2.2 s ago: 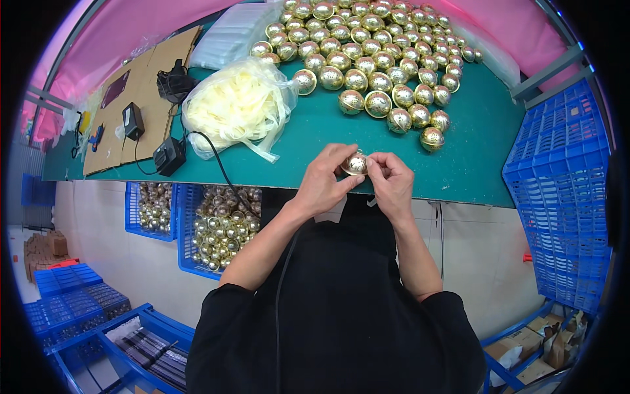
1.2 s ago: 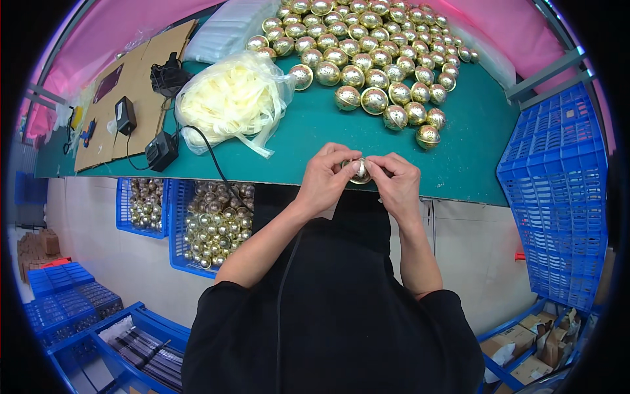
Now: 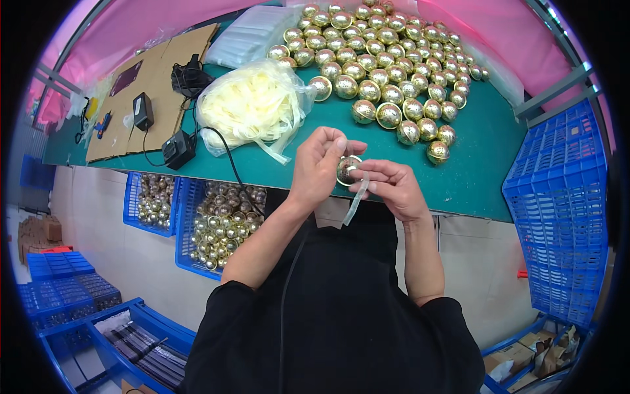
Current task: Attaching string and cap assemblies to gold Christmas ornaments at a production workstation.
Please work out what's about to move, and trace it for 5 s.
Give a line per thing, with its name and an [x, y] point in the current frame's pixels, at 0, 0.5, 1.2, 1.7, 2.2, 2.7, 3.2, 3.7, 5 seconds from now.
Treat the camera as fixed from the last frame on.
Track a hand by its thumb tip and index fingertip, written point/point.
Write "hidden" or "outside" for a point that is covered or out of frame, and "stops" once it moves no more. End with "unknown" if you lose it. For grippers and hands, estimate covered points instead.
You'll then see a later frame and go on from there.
gold ball ornament: [348, 170] [346, 176] [349, 173] [348, 173] [350, 177] [343, 183] [421, 158] [419, 187] [343, 182]
sheer cream ribbon: [357, 198] [347, 160] [344, 165] [344, 166] [351, 161] [364, 148] [387, 182] [378, 170] [350, 159]
left hand: [351, 136]/[354, 141] [354, 151]/[357, 153] [350, 154]/[351, 147] [353, 156]/[348, 140] [361, 166]/[357, 143] [361, 151]/[363, 143] [378, 196]/[388, 188] [365, 179]/[371, 170] [356, 161]/[356, 162]
right hand: [378, 182]/[367, 163] [356, 162]/[351, 168] [356, 174]/[353, 179] [359, 182]/[357, 183] [366, 159]/[365, 152] [389, 148]/[387, 149] [392, 193]/[386, 185] [377, 180]/[383, 162] [363, 162]/[360, 161]

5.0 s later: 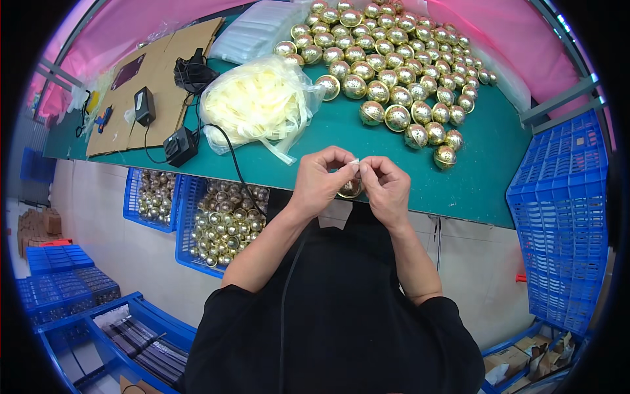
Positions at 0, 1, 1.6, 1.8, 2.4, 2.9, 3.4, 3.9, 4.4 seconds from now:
gold ball ornament: [349, 185] [352, 182] [349, 196] [345, 198] [323, 210] [234, 210] hidden hidden hidden
sheer cream ribbon: [356, 163] [358, 162] [366, 167] [361, 164] [341, 181] [222, 188] hidden hidden hidden
left hand: [363, 164]/[363, 165] [362, 163]/[368, 160] [368, 172]/[370, 172] [363, 172]/[365, 172] [341, 184]/[343, 183] [226, 197]/[229, 194] [235, 192]/[234, 188] [254, 189]/[255, 184] [260, 182]/[260, 178]
right hand: [370, 165]/[367, 165] [372, 162]/[370, 161] [386, 154]/[382, 153] [385, 154]/[381, 148] [359, 168]/[352, 168] [315, 150]/[314, 142] [280, 141]/[275, 130] [263, 131]/[255, 128] [371, 95]/[364, 87]

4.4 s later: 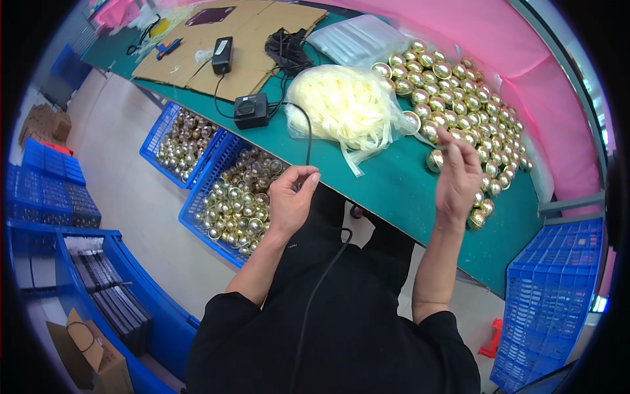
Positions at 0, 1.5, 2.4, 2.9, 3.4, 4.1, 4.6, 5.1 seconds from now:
gold ball ornament: [435, 161] [435, 161] [403, 183] [408, 193] [404, 199] [411, 200] [408, 203] [404, 199]
sheer cream ribbon: [427, 141] [428, 193] [416, 193] [417, 191] [412, 191] [409, 218] [415, 189] [407, 191]
left hand: [324, 175]/[324, 171] [436, 172]/[435, 166] [412, 204]/[417, 176] [418, 207]/[423, 187] [414, 194]/[417, 194] [429, 176]/[428, 178] [427, 186]/[428, 178] [421, 185]/[421, 175]
right hand: [458, 145]/[455, 136] [436, 200]/[436, 200] [426, 198]/[424, 198] [426, 198]/[425, 197] [420, 200]/[421, 196] [425, 213]/[421, 196] [422, 193]/[414, 198] [415, 199]/[407, 200]

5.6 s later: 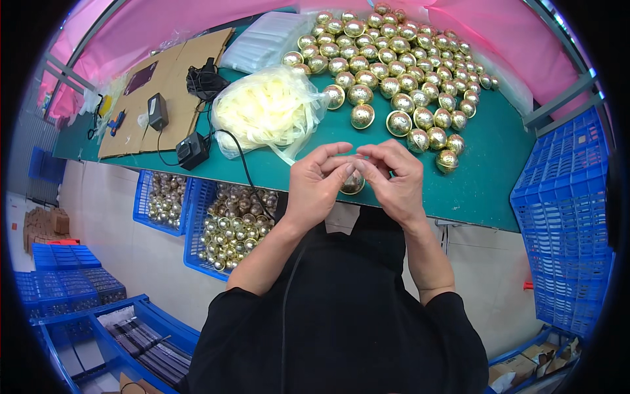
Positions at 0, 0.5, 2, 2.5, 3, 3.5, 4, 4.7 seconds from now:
gold ball ornament: [351, 182] [351, 183] [351, 186] [356, 187] [357, 184] [357, 193] [347, 203] [224, 209]
sheer cream ribbon: [355, 163] [363, 159] [362, 167] [364, 166] [365, 164] [365, 167] [361, 171] [217, 192]
left hand: [360, 165]/[355, 145] [369, 166]/[372, 160] [368, 170]/[368, 169] [369, 165]/[372, 167] [368, 164]/[375, 163] [369, 168]/[373, 168] [362, 177]/[363, 178] [221, 193]/[221, 189]
right hand: [370, 162]/[372, 151] [380, 152]/[381, 154] [377, 174]/[377, 169] [373, 168]/[371, 170] [374, 167]/[371, 164] [379, 163]/[377, 161] [385, 159]/[380, 157] [396, 347]/[378, 343]

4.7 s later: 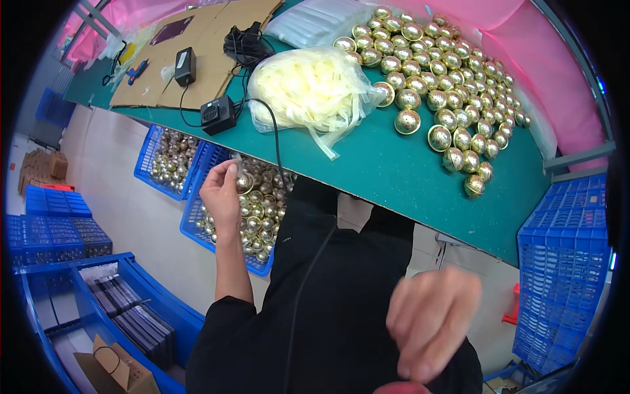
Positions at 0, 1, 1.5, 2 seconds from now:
sheer cream ribbon: [326, 148] [328, 151] [338, 152] [346, 148]
left hand: [242, 165]/[242, 161] [311, 165]/[310, 154] [340, 154]/[340, 150] [345, 153]/[343, 151]
right hand: [438, 360]/[422, 356] [348, 157]/[349, 153] [357, 154]/[358, 146] [366, 147]/[364, 144]

